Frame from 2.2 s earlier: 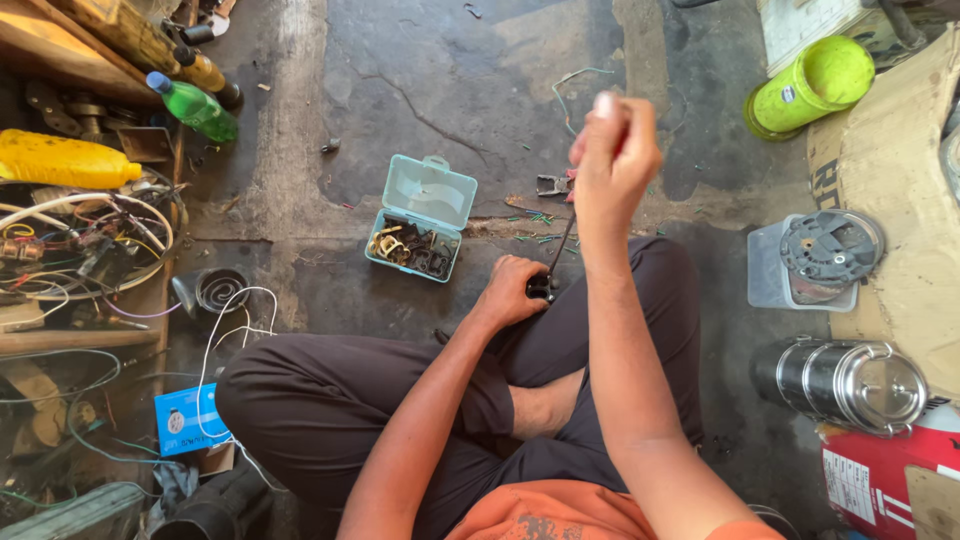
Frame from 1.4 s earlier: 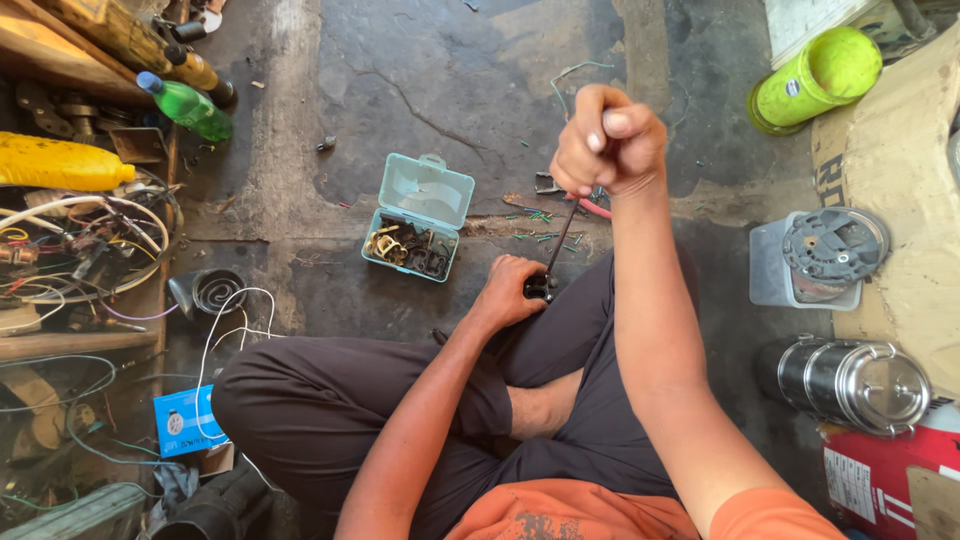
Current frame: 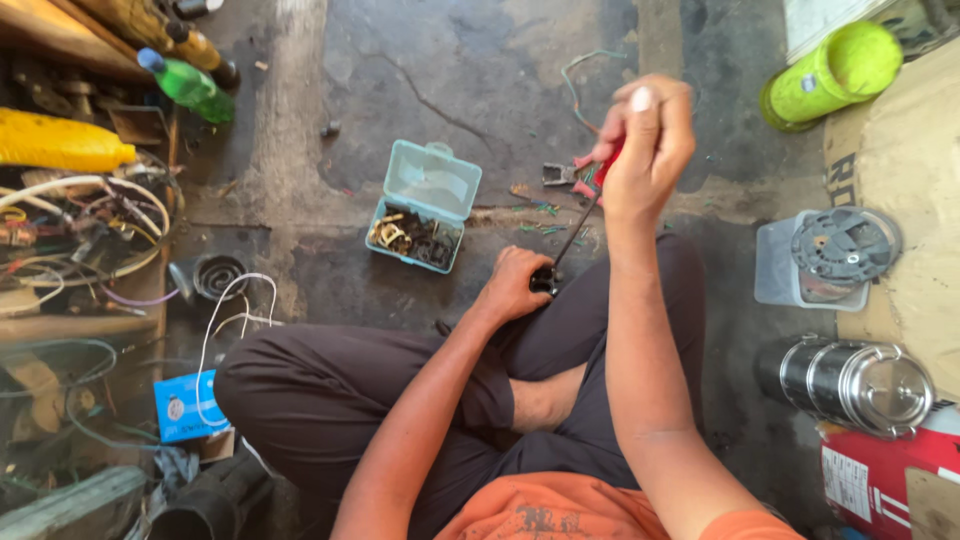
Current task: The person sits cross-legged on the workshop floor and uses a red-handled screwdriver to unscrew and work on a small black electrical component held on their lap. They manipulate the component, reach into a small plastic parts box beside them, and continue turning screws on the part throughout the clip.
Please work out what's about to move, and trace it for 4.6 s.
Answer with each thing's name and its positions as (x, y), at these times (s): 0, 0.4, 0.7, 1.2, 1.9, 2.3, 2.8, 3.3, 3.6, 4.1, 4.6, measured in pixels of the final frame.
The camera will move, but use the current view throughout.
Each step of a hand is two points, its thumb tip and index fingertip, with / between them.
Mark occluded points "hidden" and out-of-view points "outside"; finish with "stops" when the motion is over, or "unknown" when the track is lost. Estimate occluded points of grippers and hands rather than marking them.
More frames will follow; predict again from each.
red-handled screwdriver: (597, 195) (586, 188) (583, 196) (583, 193) (582, 211) (582, 197) (581, 214) (602, 199) (584, 205) (578, 210) (595, 201)
right hand: (648, 94)/(629, 101) (610, 87)/(592, 104) (607, 109)/(588, 138) (623, 84)/(595, 109) (634, 146)/(613, 166) (626, 88)/(599, 107) (628, 92)/(609, 109) (677, 74)/(649, 95) (641, 116)/(618, 146) (626, 129)/(604, 163) (635, 99)/(631, 104)

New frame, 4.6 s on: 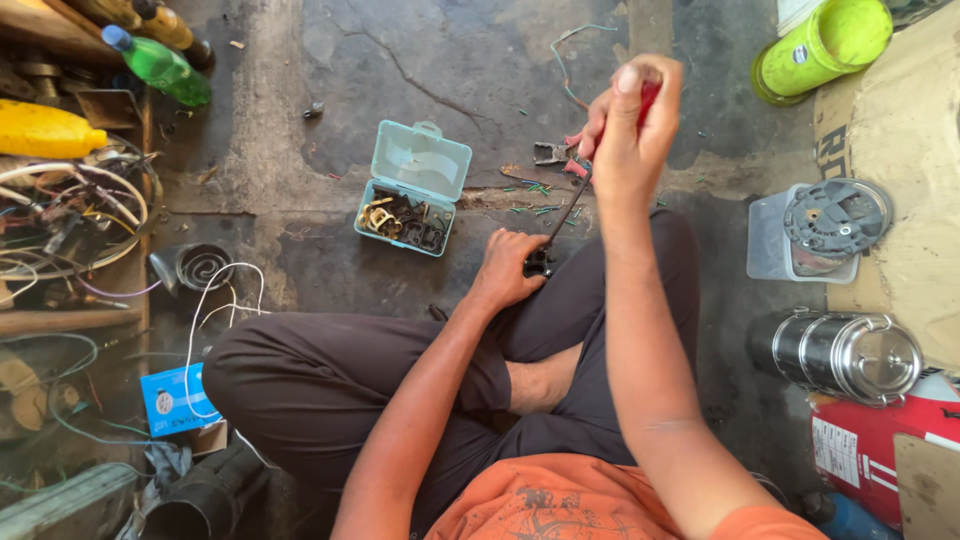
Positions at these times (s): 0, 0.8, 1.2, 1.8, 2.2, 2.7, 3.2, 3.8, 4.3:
red-handled screwdriver: (588, 179) (608, 209) (612, 212) (619, 212) (626, 208) (600, 210) (582, 215) (608, 214) (600, 217)
small black electrical component: (535, 262) (541, 260) (544, 259) (547, 257) (548, 255) (551, 254) (555, 252) stops
left hand: (542, 280)/(546, 240) (533, 273)/(557, 256) (551, 268)/(558, 253) (551, 269)/(556, 255) (553, 268)/(557, 252) (557, 266)/(558, 252) (560, 265)/(564, 249) (564, 263)/(573, 250) (566, 265)/(575, 243)
right hand: (628, 71)/(623, 77) (685, 129)/(653, 134) (689, 129)/(658, 137) (704, 151)/(656, 151) (725, 173)/(664, 154) (660, 133)/(627, 144) (593, 144)/(591, 118) (643, 132)/(662, 118) (658, 132)/(648, 169)

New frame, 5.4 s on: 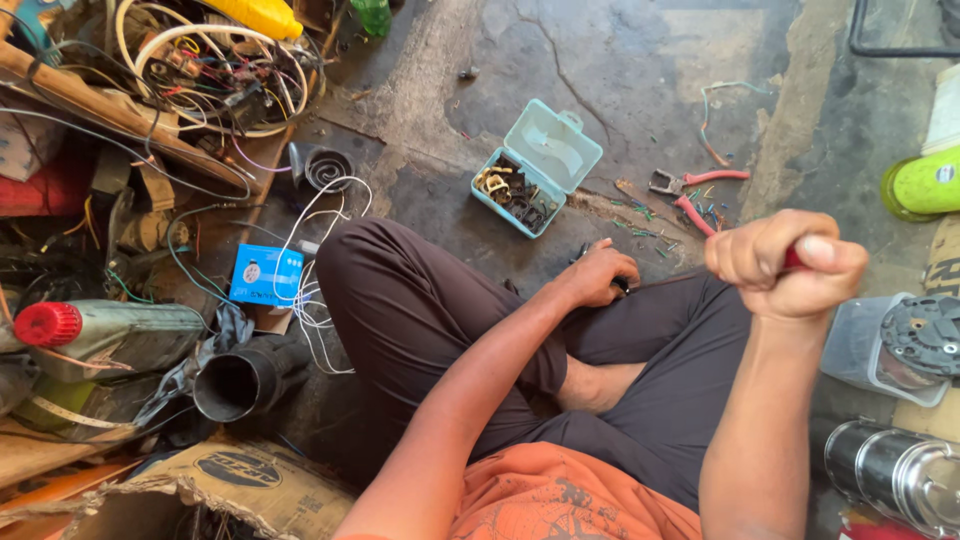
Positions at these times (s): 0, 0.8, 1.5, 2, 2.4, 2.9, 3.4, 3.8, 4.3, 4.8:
red-handled screwdriver: (711, 267) (746, 320) (736, 281) (736, 298) (732, 289) (741, 292) (728, 292) (730, 300) (741, 289) (736, 294)
left hand: (619, 297)/(634, 288) (630, 289)/(625, 270) (619, 295)/(627, 283) stops
right hand: (823, 246)/(779, 272) (783, 366)/(768, 316) (828, 300)/(735, 280) (831, 330)/(760, 305) (827, 334)/(779, 296) (758, 310)/(785, 293) (796, 326)/(742, 300) (783, 321)/(767, 291) (760, 307)/(758, 281) (794, 324)/(743, 298)

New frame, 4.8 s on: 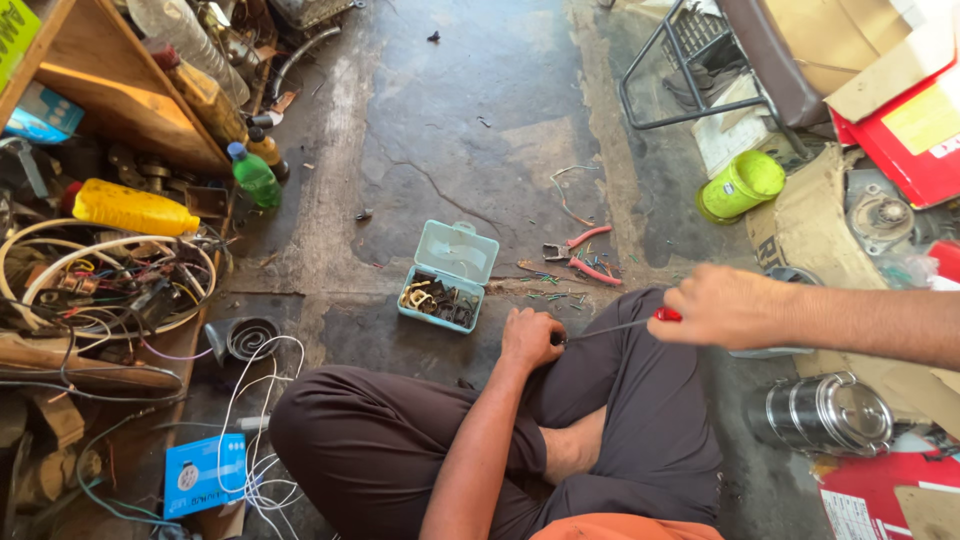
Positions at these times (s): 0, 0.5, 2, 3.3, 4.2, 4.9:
right hand: (701, 326)/(656, 320) (696, 334)/(668, 318) (666, 330)/(643, 312) (672, 329)/(671, 297) (698, 351)/(660, 321) (702, 332)/(681, 313)

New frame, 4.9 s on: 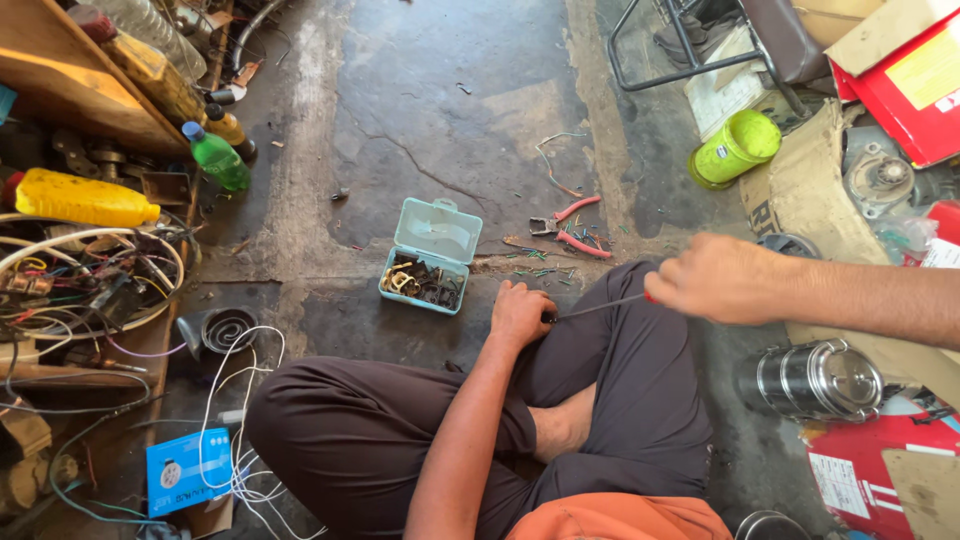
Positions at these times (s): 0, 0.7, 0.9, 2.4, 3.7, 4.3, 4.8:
right hand: (693, 302)/(672, 284) (666, 299)/(664, 276) (680, 298)/(662, 263) (698, 310)/(668, 286) (688, 310)/(658, 288) (693, 315)/(660, 295) (671, 298)/(661, 275)

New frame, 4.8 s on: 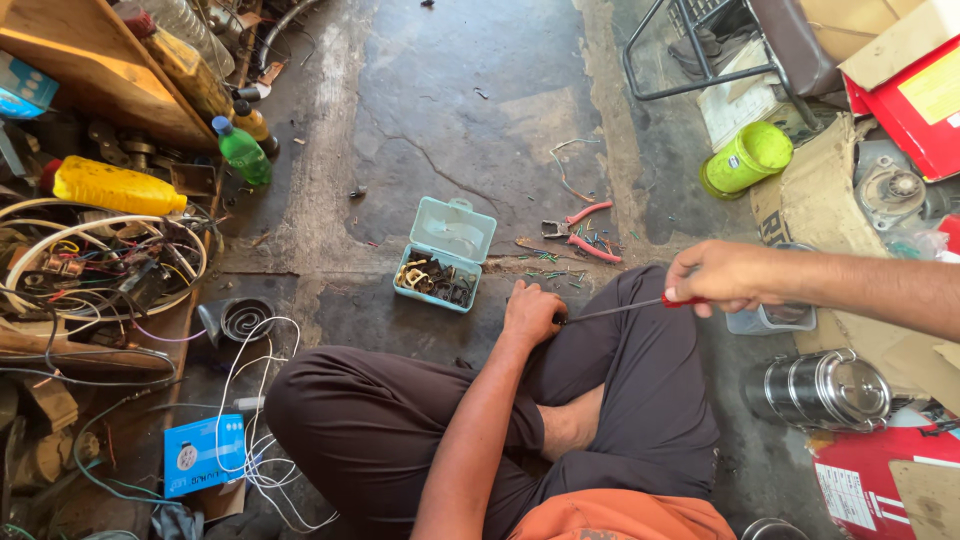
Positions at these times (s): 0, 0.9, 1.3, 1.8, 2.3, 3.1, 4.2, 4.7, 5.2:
red-handled screwdriver: (657, 301) (654, 302) (663, 297) (657, 307) (641, 297) (707, 256) (640, 307) (657, 346) (650, 347)
small black electrical component: (557, 318) (557, 317) (559, 318) (556, 319) (555, 318) (529, 301) (509, 323) (526, 326) (538, 321)
left hand: (556, 326)/(563, 318) (555, 327)/(560, 320) (555, 326)/(562, 320) (552, 326)/(560, 323) (553, 327)/(560, 321) (531, 312)/(527, 269) (516, 338)/(490, 298) (531, 325)/(527, 306) (541, 319)/(538, 310)
right hand: (680, 304)/(670, 281) (678, 309)/(677, 279) (690, 308)/(682, 287) (711, 320)/(668, 301) (682, 300)/(655, 287) (738, 282)/(738, 266) (670, 340)/(668, 316) (698, 377)/(694, 352) (687, 376)/(676, 350)

